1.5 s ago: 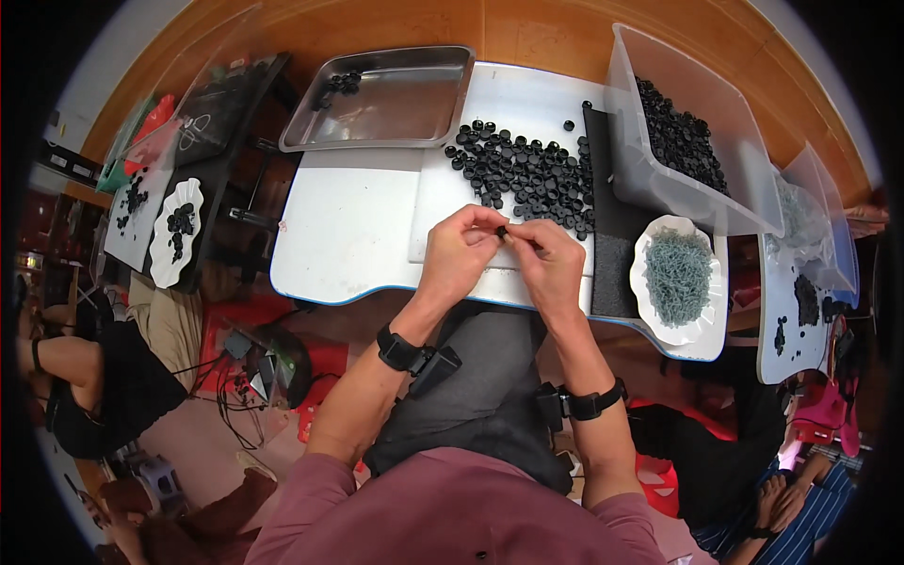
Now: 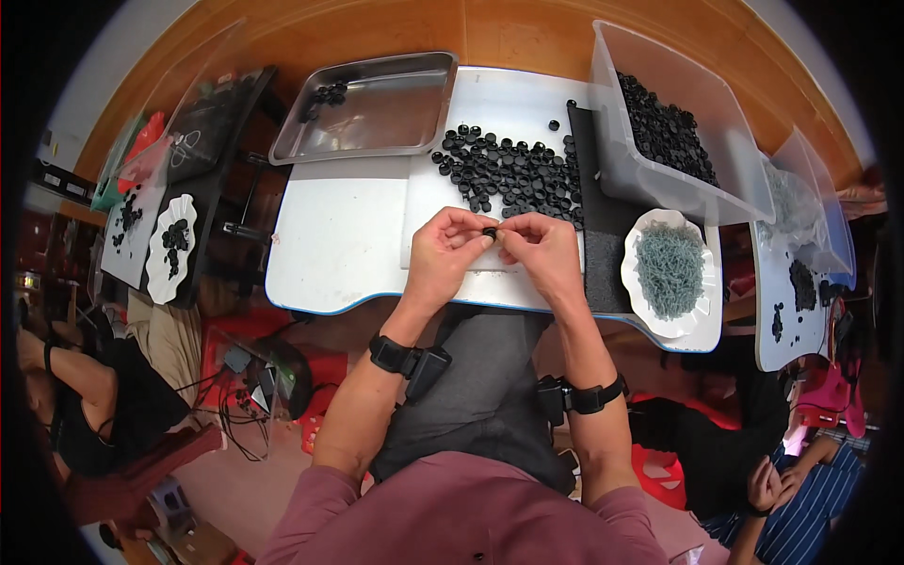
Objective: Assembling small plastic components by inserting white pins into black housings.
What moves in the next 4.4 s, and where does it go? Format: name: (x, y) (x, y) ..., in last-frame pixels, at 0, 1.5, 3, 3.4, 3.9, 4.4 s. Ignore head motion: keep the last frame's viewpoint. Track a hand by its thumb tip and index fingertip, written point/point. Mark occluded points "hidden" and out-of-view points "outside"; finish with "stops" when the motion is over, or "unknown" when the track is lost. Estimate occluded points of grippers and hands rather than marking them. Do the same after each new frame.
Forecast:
small black plastic housing: (490, 233) (487, 229) (487, 232) (468, 217) hidden hidden
left hand: (488, 238)/(480, 224) (490, 235)/(481, 199) (482, 234)/(489, 220) (459, 216)/(468, 207) (376, 107)/(357, 92) (475, 216)/(466, 201)
right hand: (501, 233)/(499, 231) (498, 230)/(492, 218) (513, 229)/(505, 224) (511, 230)/(505, 225) (513, 222)/(507, 217) (536, 217)/(535, 213)

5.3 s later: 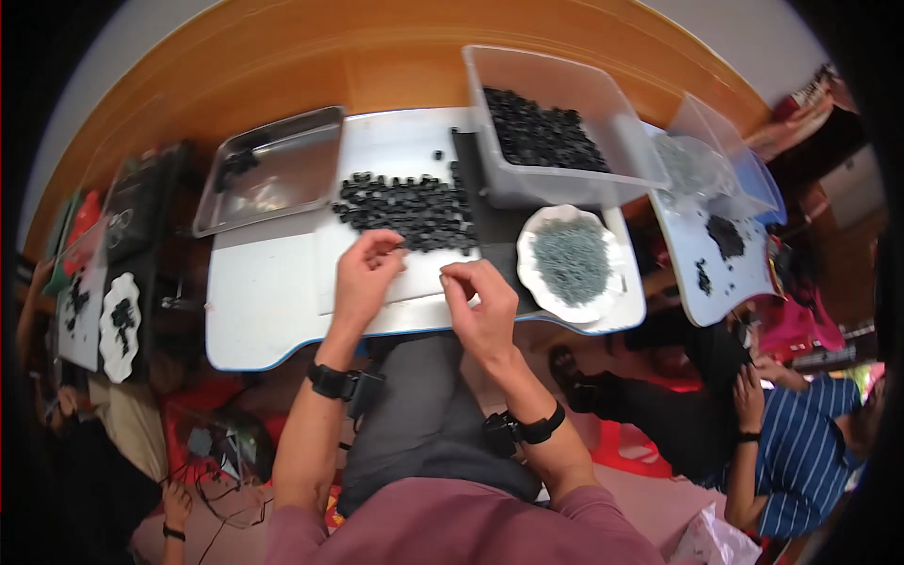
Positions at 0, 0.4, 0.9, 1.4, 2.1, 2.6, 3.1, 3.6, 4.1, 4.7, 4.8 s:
left hand: (401, 254)/(402, 242) (396, 248)/(402, 238) (404, 254)/(403, 241) (404, 256)/(403, 243) (402, 256)/(402, 244) (380, 247)/(378, 232) (307, 232)/(309, 222) (377, 244)/(388, 231) (373, 246)/(383, 235) stops
right hand: (455, 277)/(455, 272) (600, 277)/(601, 268) (575, 266)/(578, 258) (589, 272)/(590, 262) (602, 255)/(600, 247) (603, 250)/(602, 240) (596, 265)/(595, 253) (586, 256)/(584, 254) (434, 243)/(434, 242) (423, 257)/(419, 250) (424, 258)/(418, 250)

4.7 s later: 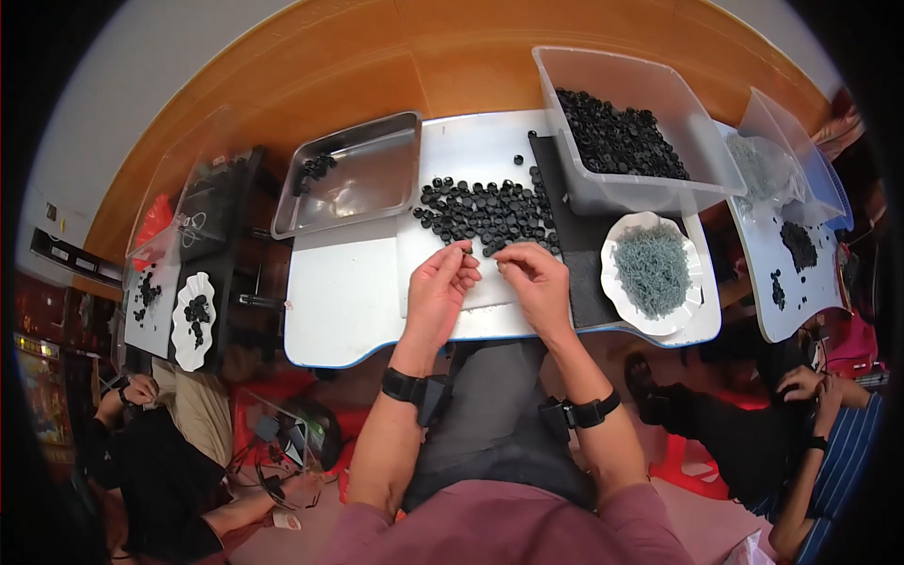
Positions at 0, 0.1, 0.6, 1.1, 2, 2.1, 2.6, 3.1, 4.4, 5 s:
small black plastic housing: (465, 251) (466, 254) (482, 261) (486, 264) (490, 262) (492, 263) (492, 261) (497, 266) (499, 266) hidden
left hand: (456, 251)/(470, 245) (457, 250)/(471, 246) (473, 257)/(479, 250) (480, 267)/(482, 255) (482, 266)/(485, 254) (484, 267)/(488, 255) (489, 267)/(491, 254) (493, 272)/(495, 258) (497, 274)/(494, 262) (457, 261)/(456, 247)
right hand: (504, 265)/(501, 257) (505, 265)/(499, 258) (505, 262)/(501, 251) (501, 265)/(498, 256) (501, 265)/(500, 253) (503, 265)/(501, 255) (503, 264)/(499, 254) (505, 266)/(504, 261) (504, 272)/(502, 259) (520, 252)/(522, 242)

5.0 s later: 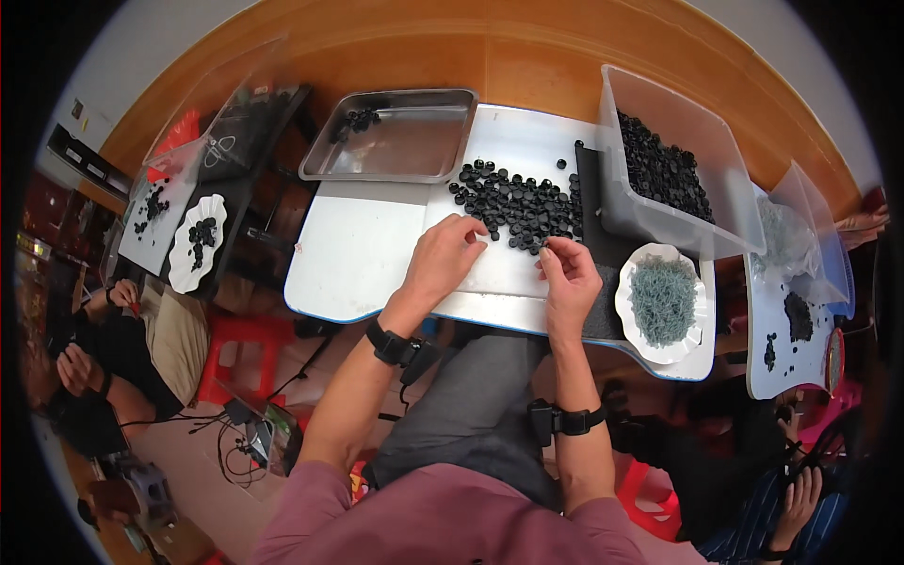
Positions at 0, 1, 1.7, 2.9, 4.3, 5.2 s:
small black plastic housing: hidden hidden (475, 256) (509, 255) stops
left hand: (479, 243)/(481, 229) (481, 222)/(488, 213) (474, 270)/(472, 246) (507, 266)/(508, 247) stops
right hand: (543, 250)/(547, 241) (536, 251)/(540, 243) (529, 255)/(534, 245) (519, 262)/(522, 250) stops

